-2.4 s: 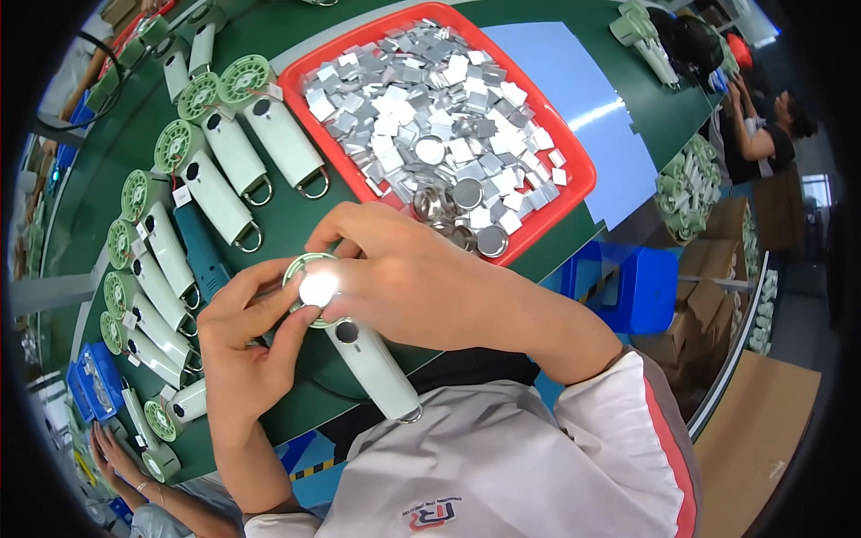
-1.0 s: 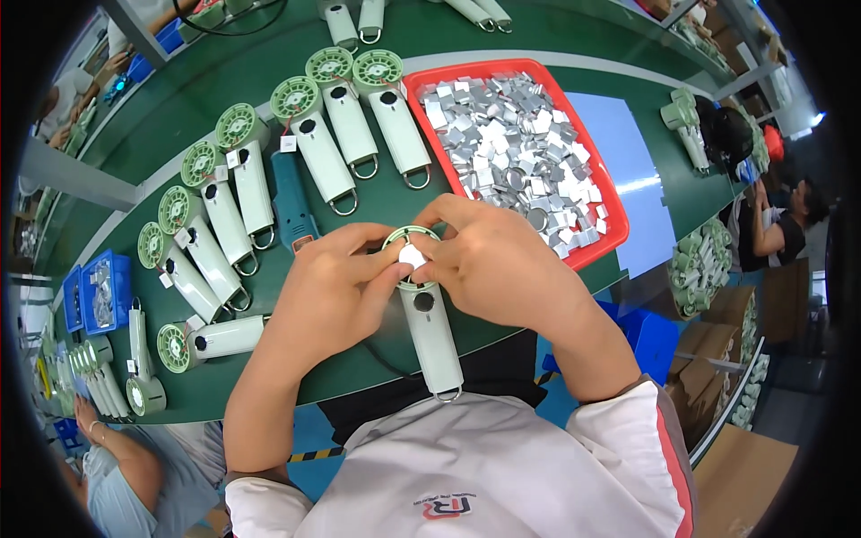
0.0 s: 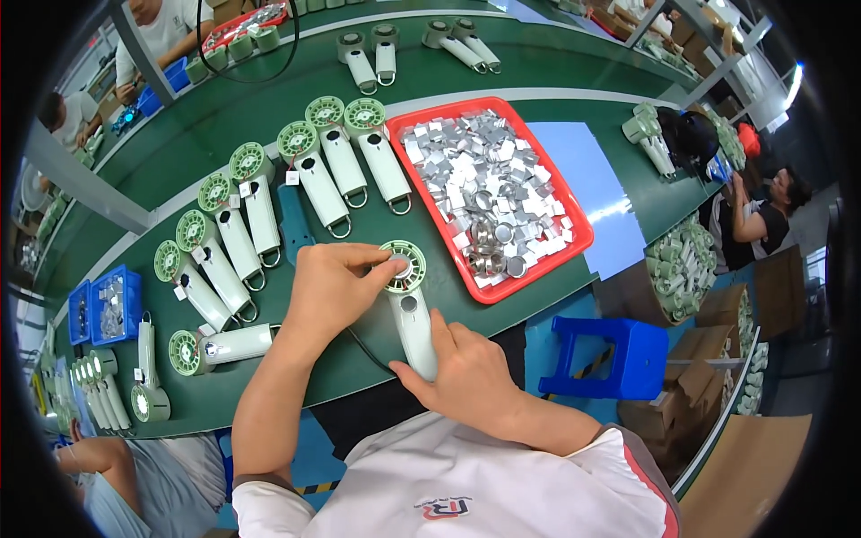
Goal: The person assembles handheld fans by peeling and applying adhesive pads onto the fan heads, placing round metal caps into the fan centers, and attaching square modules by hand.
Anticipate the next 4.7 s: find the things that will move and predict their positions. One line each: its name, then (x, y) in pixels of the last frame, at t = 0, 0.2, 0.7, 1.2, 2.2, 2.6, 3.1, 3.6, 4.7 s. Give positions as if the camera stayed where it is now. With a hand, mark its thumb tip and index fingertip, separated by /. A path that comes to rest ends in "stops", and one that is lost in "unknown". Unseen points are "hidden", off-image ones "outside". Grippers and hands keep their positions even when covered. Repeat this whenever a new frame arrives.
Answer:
pale green handheld fan: (412, 315) (412, 314) (435, 294) (400, 100) (351, 61) (468, 64) stops
round metal cap: (401, 268) (404, 266) (417, 244) (376, 57) (340, 36) (320, 50) stops
pale green handheld fan with wired square module: (148, 370) (148, 370) (148, 370) (148, 370) (148, 370) (148, 370) (148, 370) (148, 370) (130, 372)
left hand: (400, 264)/(388, 251) (395, 265)/(385, 246) (341, 231)/(348, 208) (352, 251)/(356, 243) (391, 313)/(365, 290) outside unknown
right hand: (400, 367)/(436, 311) (403, 359)/(433, 313) (433, 337)/(455, 304) (409, 138)/(434, 132) (351, 78)/(375, 81) (445, 213)/(448, 206) (378, 327)/(383, 326) (382, 312)/(387, 314) (370, 324)/(376, 322)

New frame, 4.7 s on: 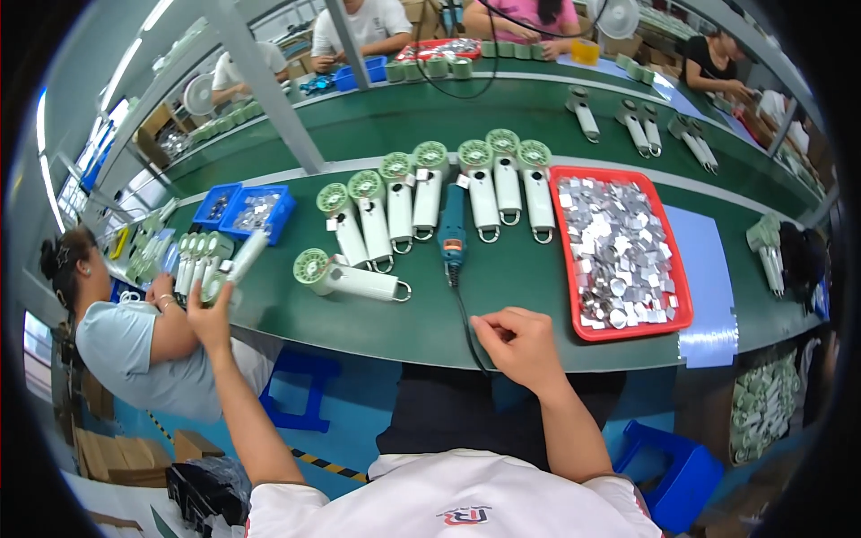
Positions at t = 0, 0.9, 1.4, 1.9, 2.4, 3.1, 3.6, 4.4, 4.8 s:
pale green handheld fan with wired square module: (239, 266) (526, 327) (521, 323) (521, 319) (520, 318) (518, 315) (507, 312) stops
left hand: (226, 285)/(201, 278) (495, 315)/(547, 262) (497, 299)/(546, 259) (482, 300)/(527, 273) (486, 298)/(527, 280) (483, 295)/(525, 275) (473, 283)/(514, 267) (470, 277)/(509, 263) (469, 277)/(504, 265)
right hand: (479, 320)/(484, 322) (529, 384)/(563, 351) (506, 376)/(544, 351) (502, 374)/(540, 349) (494, 380)/(538, 349) (496, 375)/(538, 343) (498, 385)/(543, 351) (674, 378)/(691, 360) (678, 377)/(691, 363)

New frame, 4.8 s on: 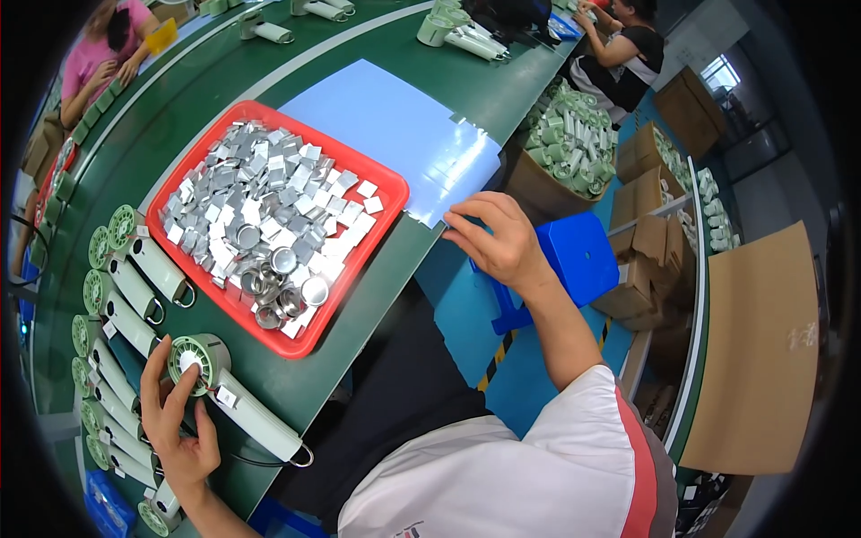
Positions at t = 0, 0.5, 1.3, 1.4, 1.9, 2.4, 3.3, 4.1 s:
small blue adhesive pad: hidden hidden hidden hidden hidden (449, 217) (449, 209) (231, 424)
left hand: (190, 408)/(190, 369) (192, 406)/(191, 366) (192, 403)/(191, 366) (192, 403)/(191, 366) (193, 403)/(191, 366) (195, 403)/(191, 362) (191, 408)/(176, 357) (219, 428)/(250, 438)
right hand: (453, 235)/(451, 215) (455, 230)/(456, 214) (456, 229)/(453, 215) (456, 229)/(453, 215) (456, 228)/(455, 215) (463, 224)/(458, 214) (465, 208)/(462, 203) (251, 429)/(229, 427)

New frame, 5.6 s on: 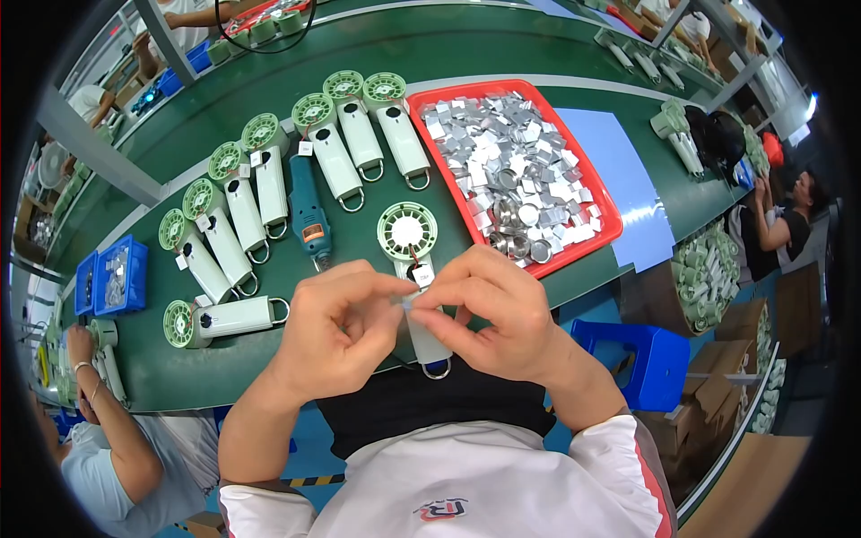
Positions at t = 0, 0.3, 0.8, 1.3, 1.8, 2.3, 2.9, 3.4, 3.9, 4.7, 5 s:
small blue adhesive pad: (408, 303) (411, 255) (408, 222) (412, 225) stops
left hand: (390, 313)/(405, 296) (375, 256)/(385, 239) (388, 218)/(386, 216) (394, 225)/(391, 224) (391, 225)/(388, 222) (389, 227)/(391, 220) (389, 225)/(388, 223) (392, 228)/(386, 228) (390, 229)/(384, 229) (389, 222)/(384, 223) (385, 220)/(386, 225)
right hand: (421, 311)/(421, 299) (427, 257)/(426, 244) (416, 221)/(415, 212) (415, 222)/(416, 210) (412, 222)/(413, 212) (411, 222)/(412, 212) (413, 221)/(414, 209) (416, 226)/(422, 217) (415, 227)/(424, 220) (418, 222)/(424, 215) (420, 228)/(426, 222)

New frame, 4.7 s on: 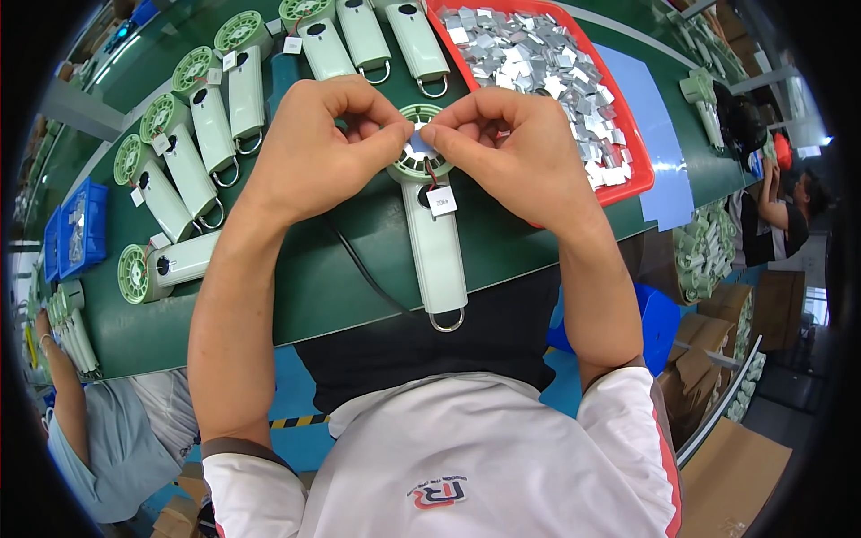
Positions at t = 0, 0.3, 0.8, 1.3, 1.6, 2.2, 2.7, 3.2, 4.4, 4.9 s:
left hand: (397, 133)/(389, 135) (392, 129)/(391, 136) (400, 138)/(391, 135) (402, 141)/(393, 139) (401, 142)/(392, 140) (398, 142)/(391, 138) (381, 129)/(390, 125) (385, 140)/(395, 116) (398, 147)/(399, 139) (401, 146)/(400, 141)

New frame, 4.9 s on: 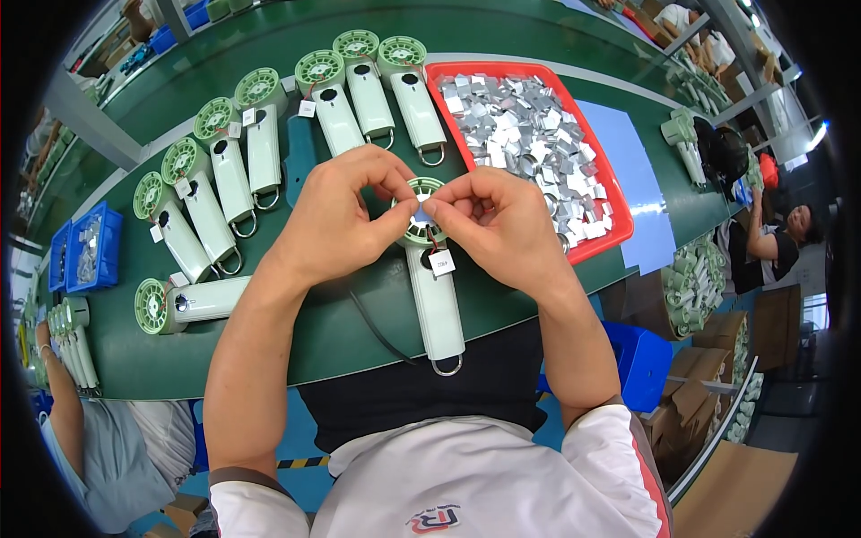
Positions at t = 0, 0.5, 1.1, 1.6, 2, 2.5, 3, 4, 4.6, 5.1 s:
left hand: (403, 211)/(402, 206) (406, 210)/(400, 204) (398, 210)/(403, 196) (402, 209)/(403, 193) (402, 210)/(400, 195) (402, 208)/(397, 194) (391, 200)/(403, 173) (394, 221)/(413, 188) (395, 221)/(411, 190) (391, 223)/(403, 174)
right hand: (434, 208)/(439, 203) (434, 208)/(438, 203) (431, 208)/(438, 203) (431, 207)/(439, 202) (433, 202)/(436, 197) (437, 199)/(436, 192) (424, 208)/(441, 178) (418, 222)/(433, 191) (448, 231)/(443, 222) (437, 243)/(438, 235)

